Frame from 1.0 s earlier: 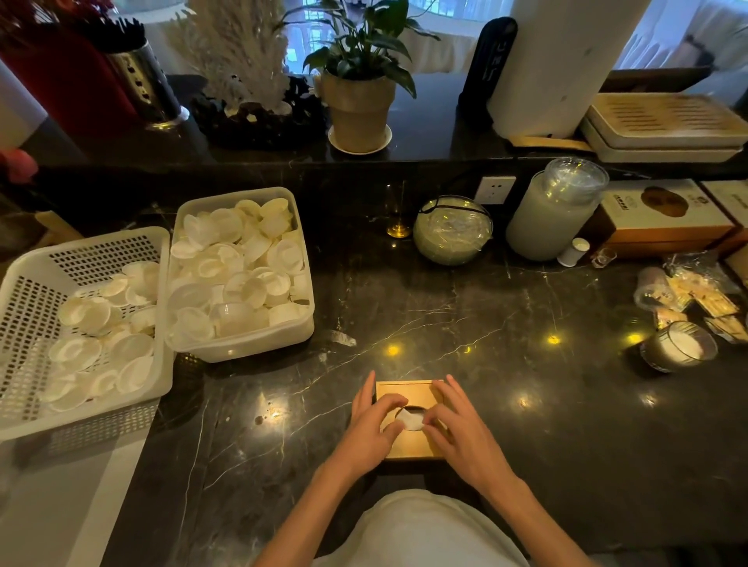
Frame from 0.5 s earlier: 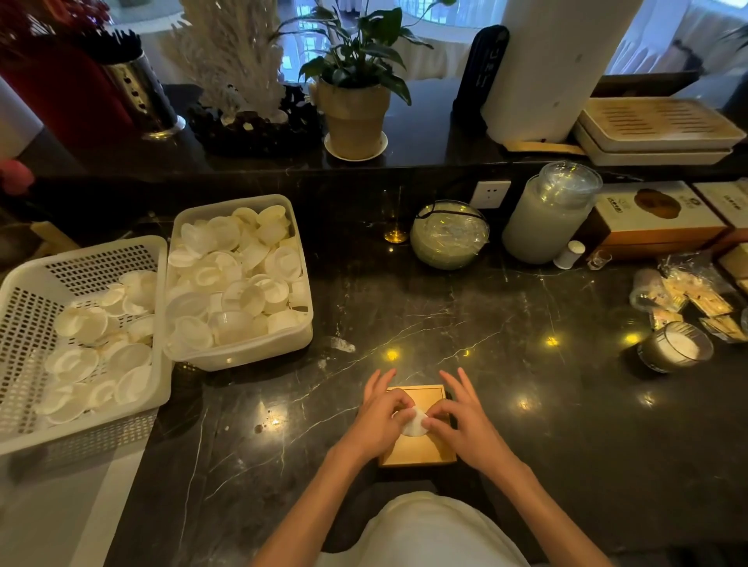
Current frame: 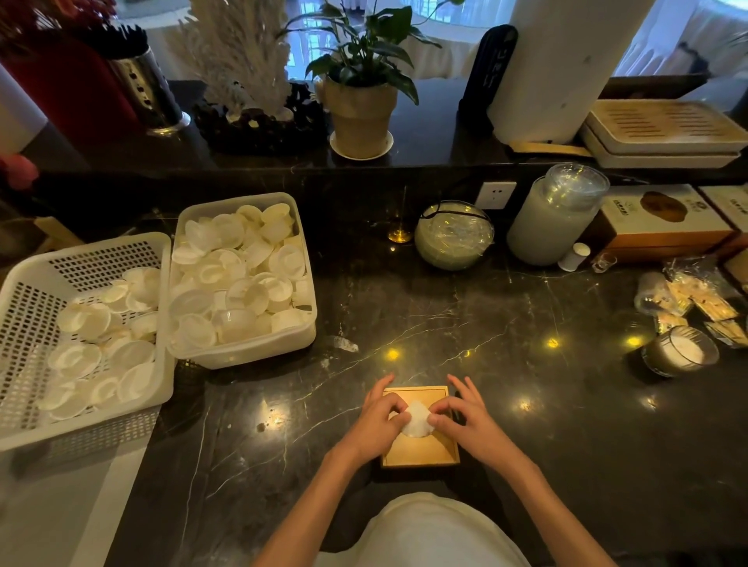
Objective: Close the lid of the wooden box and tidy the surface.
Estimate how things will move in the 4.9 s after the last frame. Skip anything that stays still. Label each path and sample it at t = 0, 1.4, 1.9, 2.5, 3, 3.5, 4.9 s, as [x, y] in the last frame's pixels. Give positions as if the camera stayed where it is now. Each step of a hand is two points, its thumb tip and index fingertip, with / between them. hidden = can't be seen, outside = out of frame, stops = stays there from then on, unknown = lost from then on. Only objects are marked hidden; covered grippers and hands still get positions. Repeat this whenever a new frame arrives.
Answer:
square wooden box: [420, 427] [420, 427] [420, 427] [420, 427] [420, 427] [418, 426] [396, 275]
white teardrop-shaped piece: [417, 420] [417, 419] [416, 419] [418, 419] [417, 418] [417, 419] [396, 266]
left hand: [411, 412]/[412, 418] [414, 421]/[408, 429] [414, 420]/[409, 429] [412, 415]/[410, 421] [409, 415]/[406, 415] [384, 389]/[372, 369] [369, 257]/[388, 267]
right hand: [427, 417]/[425, 417] [426, 423]/[429, 434] [422, 426]/[428, 438] [428, 418]/[429, 427] [428, 415]/[428, 423] [457, 385]/[451, 370] [432, 247]/[410, 261]

